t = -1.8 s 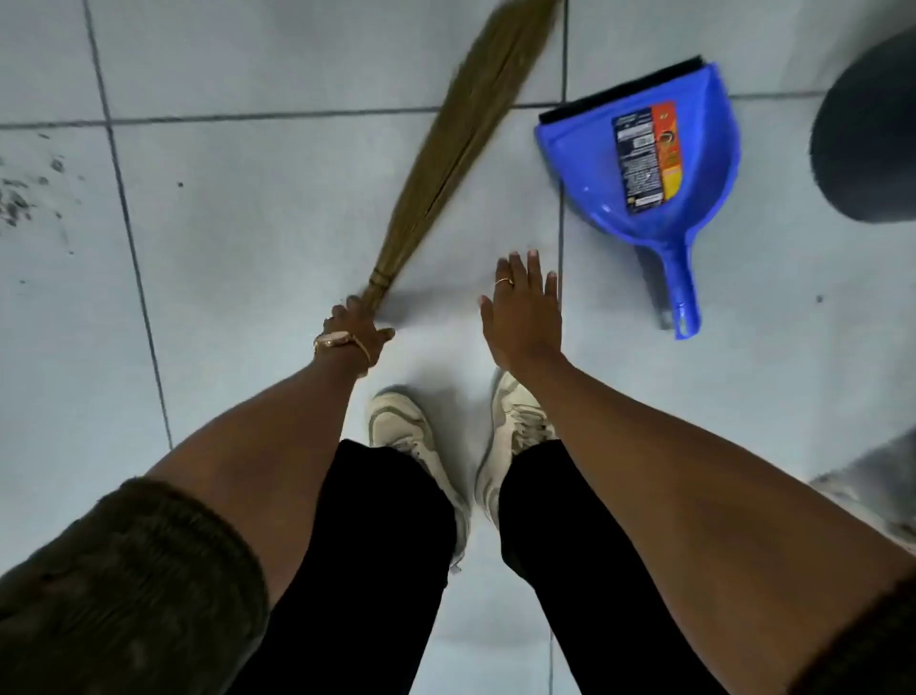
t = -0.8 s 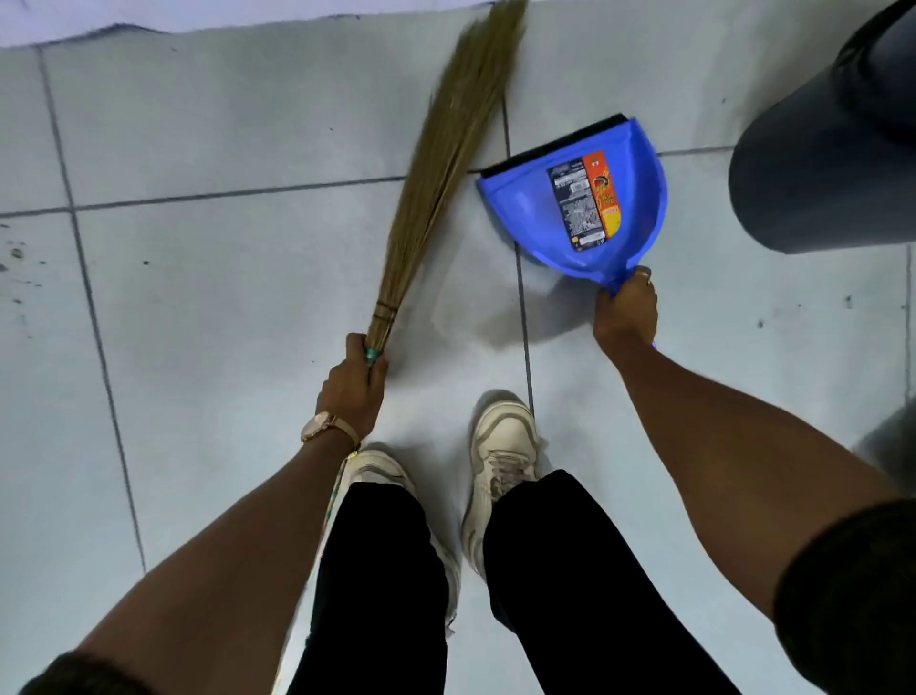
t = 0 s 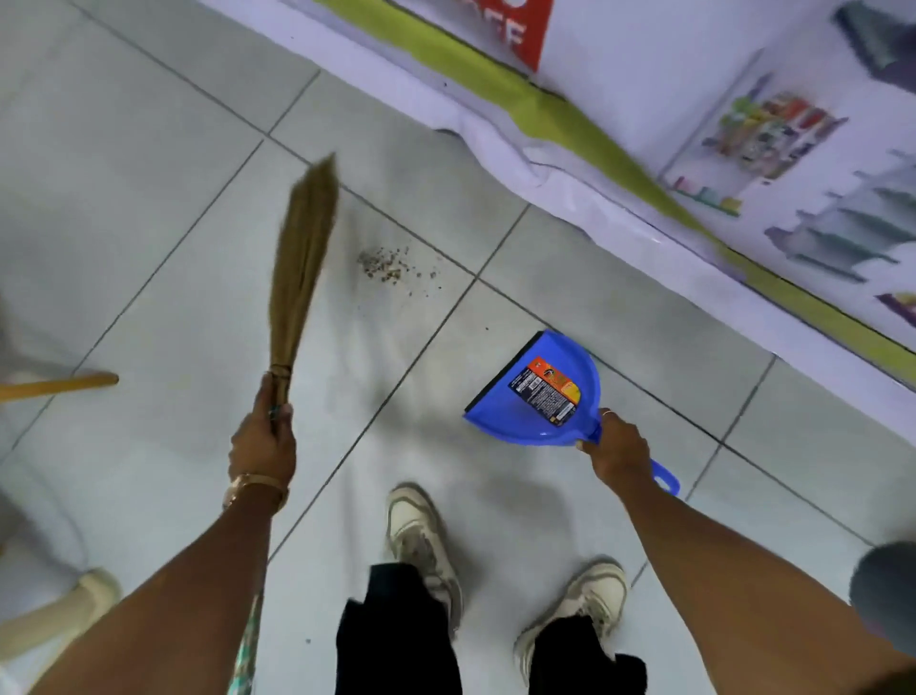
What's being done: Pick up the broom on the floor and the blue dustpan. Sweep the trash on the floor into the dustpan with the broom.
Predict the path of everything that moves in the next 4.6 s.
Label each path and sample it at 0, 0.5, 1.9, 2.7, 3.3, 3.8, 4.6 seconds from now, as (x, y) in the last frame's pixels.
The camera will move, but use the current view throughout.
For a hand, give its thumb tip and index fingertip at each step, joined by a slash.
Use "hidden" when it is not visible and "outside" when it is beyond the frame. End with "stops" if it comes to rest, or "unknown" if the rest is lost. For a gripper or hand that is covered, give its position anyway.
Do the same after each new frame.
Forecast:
straw broom: (289, 308) (313, 336) (344, 386) (345, 328) (418, 370) (326, 381) (338, 381)
blue dustpan: (541, 394) (490, 325) (491, 325) (508, 345) (514, 326) (519, 349) (482, 345)
pile of brown trash crumbs: (386, 265) (386, 265) (459, 319) (486, 333) (493, 337) (499, 341) (459, 337)
left hand: (283, 408)/(265, 374) (312, 403)/(302, 381) (331, 471)/(321, 443) (326, 401)/(316, 373) (371, 439)/(375, 410) (312, 463)/(302, 435) (311, 471)/(302, 439)
right hand: (579, 442)/(597, 425) (523, 367)/(540, 351) (530, 373)/(541, 352) (547, 399)/(560, 382) (544, 375)/(559, 353) (559, 406)/(572, 387) (526, 394)/(537, 372)

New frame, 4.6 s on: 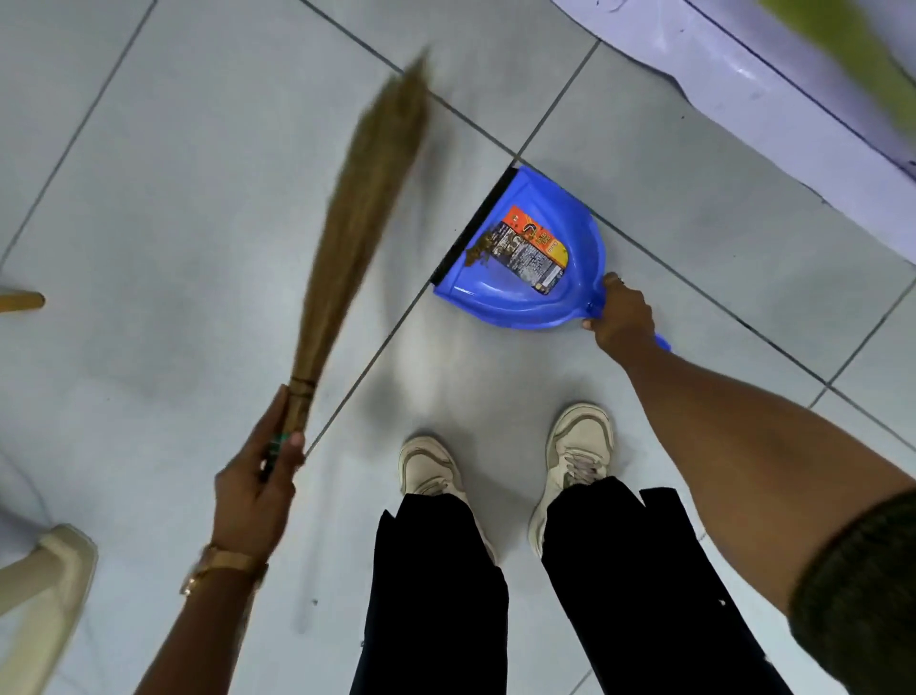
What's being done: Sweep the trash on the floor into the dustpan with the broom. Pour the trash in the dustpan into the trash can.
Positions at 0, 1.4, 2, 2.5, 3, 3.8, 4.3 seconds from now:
straw broom: (326, 301) (418, 223) (399, 272) (421, 268) outside outside outside
blue dustpan: (525, 254) (621, 289) (568, 228) (716, 278) outside outside outside
pile of brown trash crumbs: (484, 248) (581, 269) (529, 211) (667, 218) outside outside hidden
left hand: (296, 432)/(279, 387) (380, 315)/(375, 280) (322, 429)/(320, 370) (331, 488)/(315, 393) outside outside outside
right hand: (591, 322)/(605, 292) (666, 372)/(693, 346) (619, 316)/(645, 286) (800, 485)/(829, 438) outside outside outside

